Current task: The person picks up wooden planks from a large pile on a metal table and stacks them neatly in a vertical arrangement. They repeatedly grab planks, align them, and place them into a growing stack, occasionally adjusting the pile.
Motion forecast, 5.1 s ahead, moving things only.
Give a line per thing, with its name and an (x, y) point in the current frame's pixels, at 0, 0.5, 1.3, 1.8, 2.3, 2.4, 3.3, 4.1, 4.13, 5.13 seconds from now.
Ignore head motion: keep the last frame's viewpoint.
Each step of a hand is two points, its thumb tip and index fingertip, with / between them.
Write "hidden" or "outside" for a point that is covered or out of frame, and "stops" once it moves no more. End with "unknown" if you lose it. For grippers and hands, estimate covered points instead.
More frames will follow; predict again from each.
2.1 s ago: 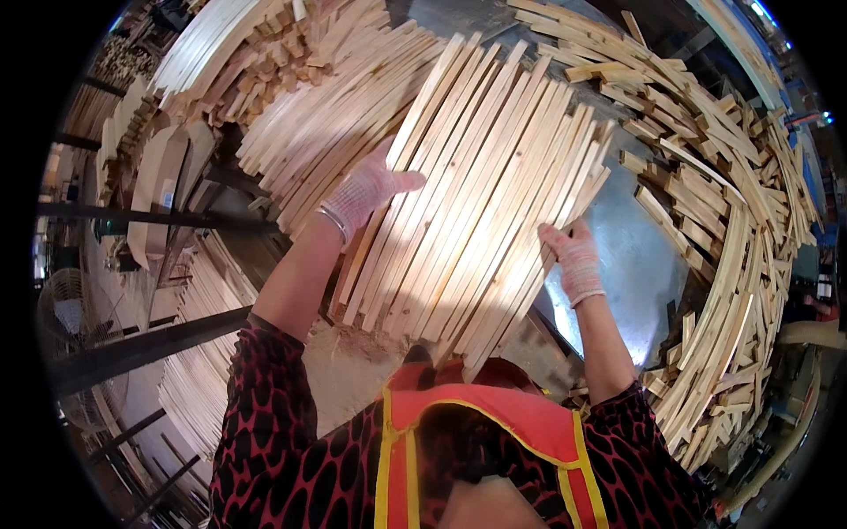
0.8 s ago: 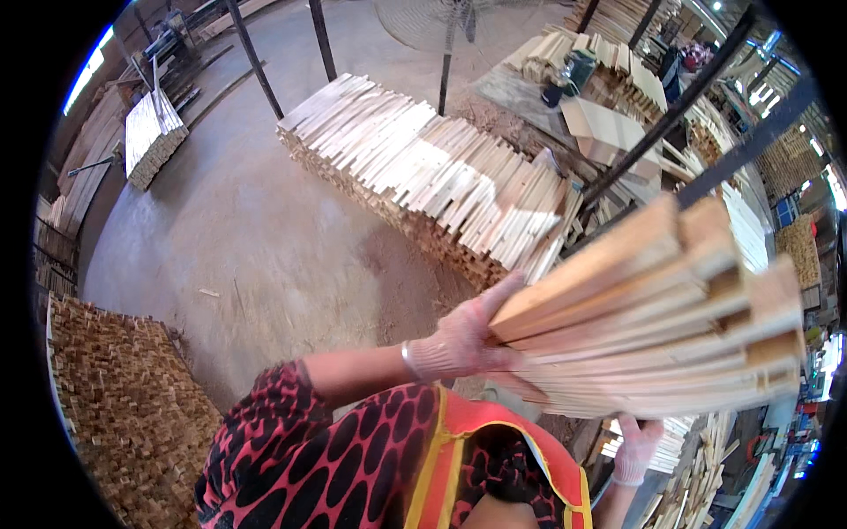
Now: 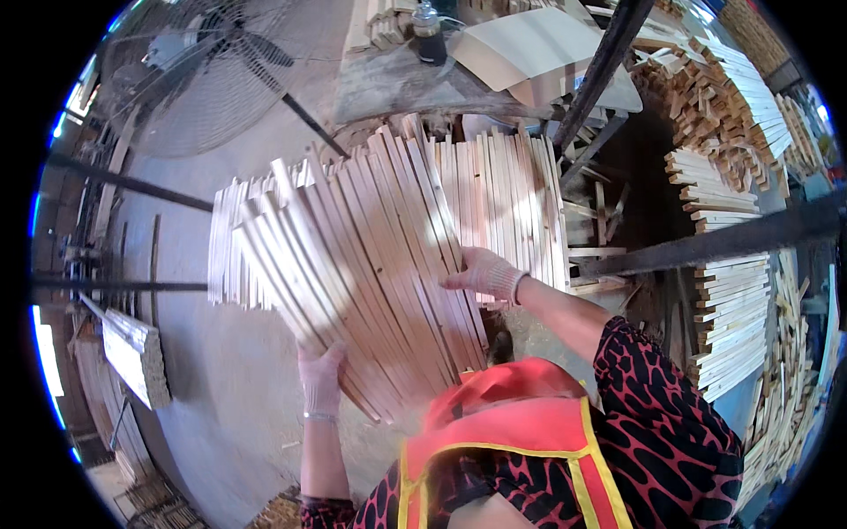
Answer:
bundle of pale wooden planks: (371, 271) (421, 242) (414, 247) (419, 245) (423, 233) (428, 228) (428, 228) hidden hidden hidden
bundle of pale wooden planks: hidden hidden hidden hidden hidden hidden (729, 343) (729, 343) (729, 343) (784, 354)
left hand: (344, 344)/(322, 324) (380, 227)/(370, 233) (386, 276)/(368, 272) (391, 272)/(368, 258) (392, 255)/(369, 244) (390, 240)/(365, 228) (504, 354)/(513, 325) (675, 288)/(668, 299) (682, 302)/(673, 311) (777, 335)/(777, 300)
right hand: (444, 285)/(449, 266) (509, 315)/(515, 297) (443, 307)/(440, 311) (441, 335)/(443, 333) (418, 311)/(418, 316) (421, 320)/(424, 320) (542, 376)/(551, 355) (711, 386)/(714, 388) (712, 388)/(715, 391) (770, 380)/(774, 375)

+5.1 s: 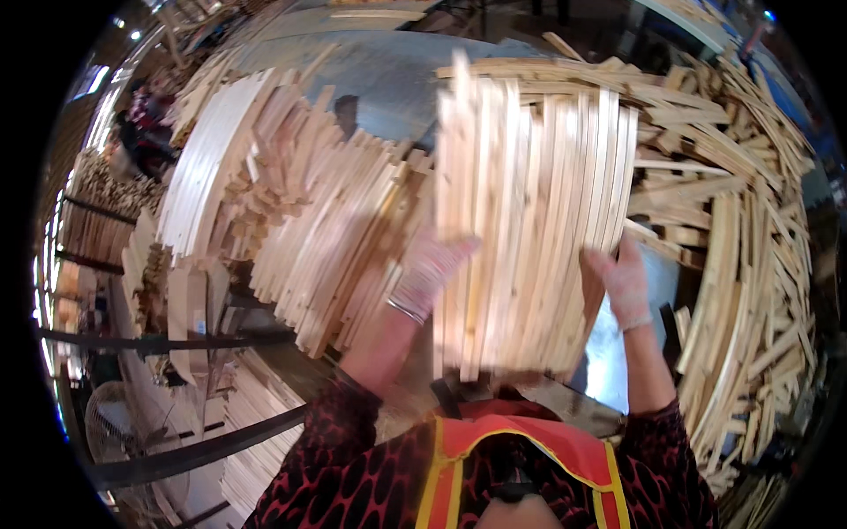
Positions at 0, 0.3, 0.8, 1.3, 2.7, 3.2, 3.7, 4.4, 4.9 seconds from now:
bundle of pale wooden planks: (529, 231) (551, 166) (502, 288) (502, 292) (503, 278) (504, 282) (505, 280) (261, 152) (211, 133)
left hand: (478, 240)/(439, 199) (469, 224)/(445, 170) (430, 278)/(436, 260) (472, 402)/(475, 401) (495, 311)/(476, 273) (380, 247)/(377, 226) (462, 307)/(430, 287) (246, 197)/(231, 179) (176, 177)/(176, 171)
right hand: (588, 252)/(600, 223) (625, 238)/(647, 204) (566, 325)/(572, 299) (554, 313)/(567, 288) (531, 173)/(541, 154) (546, 307)/(578, 286) (537, 313)/(567, 288) (313, 142)/(332, 108) (242, 149)/(258, 131)

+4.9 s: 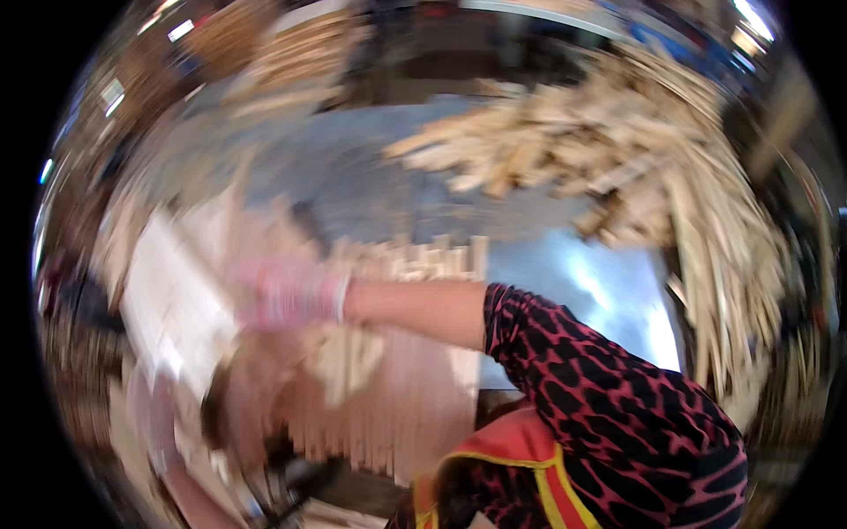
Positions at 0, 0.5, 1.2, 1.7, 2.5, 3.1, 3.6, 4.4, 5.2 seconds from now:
pale wooden plank: hidden (712, 310) (516, 319) hidden hidden hidden hidden hidden hidden
tan wooden plank: hidden hidden (620, 222) (561, 310) (637, 173) (613, 257) (514, 328) hidden hidden
pale wooden plank: hidden (729, 233) (729, 233) (729, 233) (731, 261) (577, 323) hidden hidden hidden
pale wooden plank: hidden hidden hidden hidden hidden hidden (730, 236) (715, 197) (677, 290)
left hand: (159, 374)/(152, 363) (483, 360)/(472, 330) (518, 342)/(499, 318) (547, 345)/(537, 328) (629, 313)/(614, 289) (493, 376)/(472, 352) (499, 365)/(485, 341) (618, 240)/(615, 211) (497, 411)/(475, 389)
right hand: (251, 325)/(251, 291) (682, 328)/(700, 315) (604, 269)/(600, 267) (537, 404)/(525, 393) (643, 328)/(644, 300) (585, 321)/(583, 309) (701, 419)/(674, 409) (792, 353)/(781, 354) (627, 351)/(636, 325)

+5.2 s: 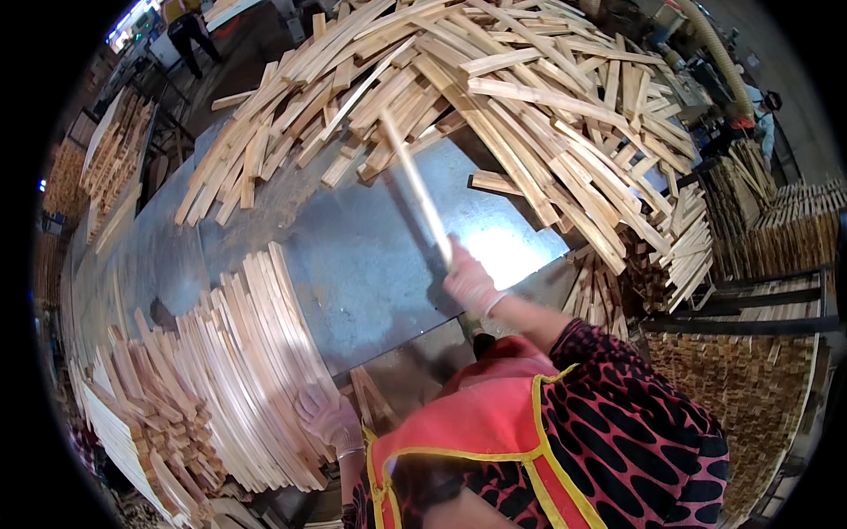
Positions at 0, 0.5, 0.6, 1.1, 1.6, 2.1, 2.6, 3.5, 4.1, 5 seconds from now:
pale wooden plank: (420, 192) (379, 261) (376, 269) (308, 302) (311, 314) (305, 326) (306, 331) hidden hidden hidden
long pale wooden plank: hidden hidden hidden hidden hidden (529, 27) (495, 93) (425, 5) stops
pale wooden plank: hidden hidden hidden hidden hidden hidden hidden (570, 141) (368, 262) hidden
tan wooden plank: hidden hidden hidden hidden hidden hidden hidden hidden (533, 135) (356, 280)
left hand: (344, 394)/(310, 383) (405, 313)/(367, 291) (394, 316)/(364, 297) (345, 345)/(332, 328) (341, 347)/(317, 334) (333, 361)/(315, 344) (301, 408)/(280, 393) (335, 350)/(313, 336) (398, 288)/(379, 279) (363, 290)/(350, 282)
right hand: (447, 275)/(450, 237) (534, 91)/(548, 65) (535, 69)/(537, 25) unknown

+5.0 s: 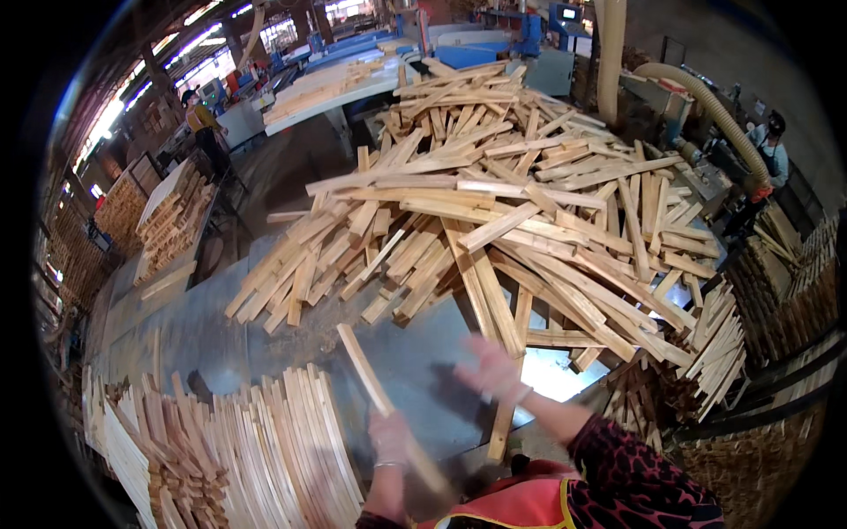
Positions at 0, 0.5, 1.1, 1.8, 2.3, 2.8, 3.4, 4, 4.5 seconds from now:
tan wooden plank: (386, 407) (351, 440) hidden hidden hidden hidden hidden hidden hidden
thin wooden plank: (466, 278) (441, 316) (350, 442) (350, 432) hidden hidden hidden hidden hidden
wide tan wooden plank: (492, 291) (461, 342) (418, 380) (380, 258) (380, 258) (390, 330) (371, 434) hidden hidden
knotty wooden plank: (511, 374) (511, 374) (511, 374) (474, 391) (360, 442) (360, 442) hidden hidden hidden
orange-tinted wooden plank: hidden hidden (384, 258) (384, 258) (384, 258) (379, 344) hidden hidden hidden
yellowish wooden plank: hidden hidden hidden hidden hidden hidden (497, 286) (465, 371) (400, 432)
short wooden plank: (562, 339) (562, 339) (562, 339) (562, 339) (562, 339) (562, 339) (562, 339) (562, 339) (625, 290)
left hand: (392, 415)/(381, 406) (427, 417)/(413, 408) (374, 467)/(348, 450) (389, 459)/(364, 437) (344, 475)/(336, 476) (313, 487)/(286, 474) (395, 478)/(365, 456) (449, 435)/(428, 412) (414, 467)/(396, 451)
right hand: (460, 367)/(463, 343) (458, 386)/(458, 377) (413, 433)/(418, 424) (471, 426)/(473, 415) (373, 313)/(383, 301) (387, 345)/(385, 337) (385, 425)/(398, 407) (552, 362)/(555, 339) (642, 317)/(643, 306)

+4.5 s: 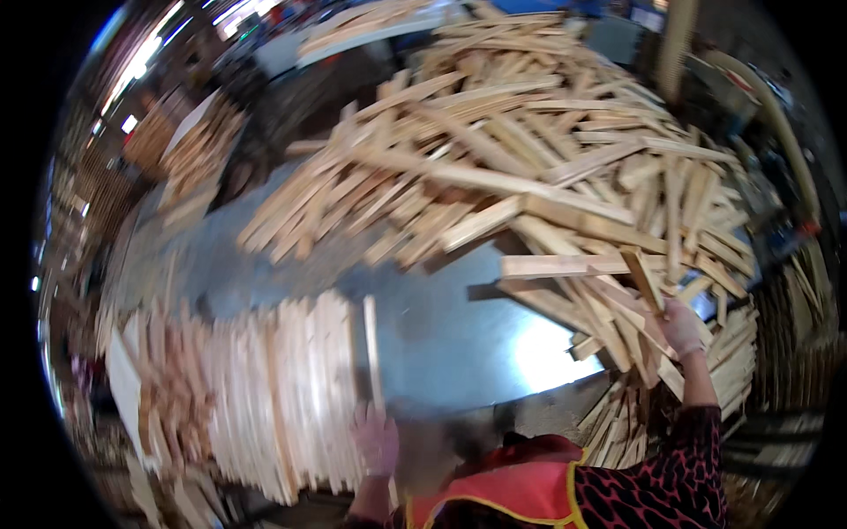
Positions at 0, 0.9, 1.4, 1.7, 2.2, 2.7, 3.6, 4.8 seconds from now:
pale wooden plank: hidden (525, 211) (501, 315) (506, 320) (436, 365) (382, 382) hidden hidden
pale wooden plank: hidden (515, 236) (515, 236) (541, 226) (418, 379) (367, 377) hidden hidden
pale wooden plank: hidden hidden hidden hidden (597, 314) (597, 314) (422, 372) hidden
tan wooden plank: hidden (582, 281) (582, 281) (582, 281) (582, 281) (582, 281) (582, 281) (433, 373)
left hand: (388, 419)/(373, 400) (381, 419)/(359, 396) (478, 331)/(465, 288) (484, 299)/(471, 270) (457, 449)/(432, 427) (395, 442)/(365, 416) (429, 374)/(415, 363) (448, 402)/(434, 389)
right hand: (657, 316)/(660, 304) (480, 277)/(479, 273) (481, 417)/(475, 408) (488, 397)/(483, 390) (442, 443)/(444, 420) (440, 416)/(431, 392) (465, 387)/(463, 367) (633, 254)/(635, 230)

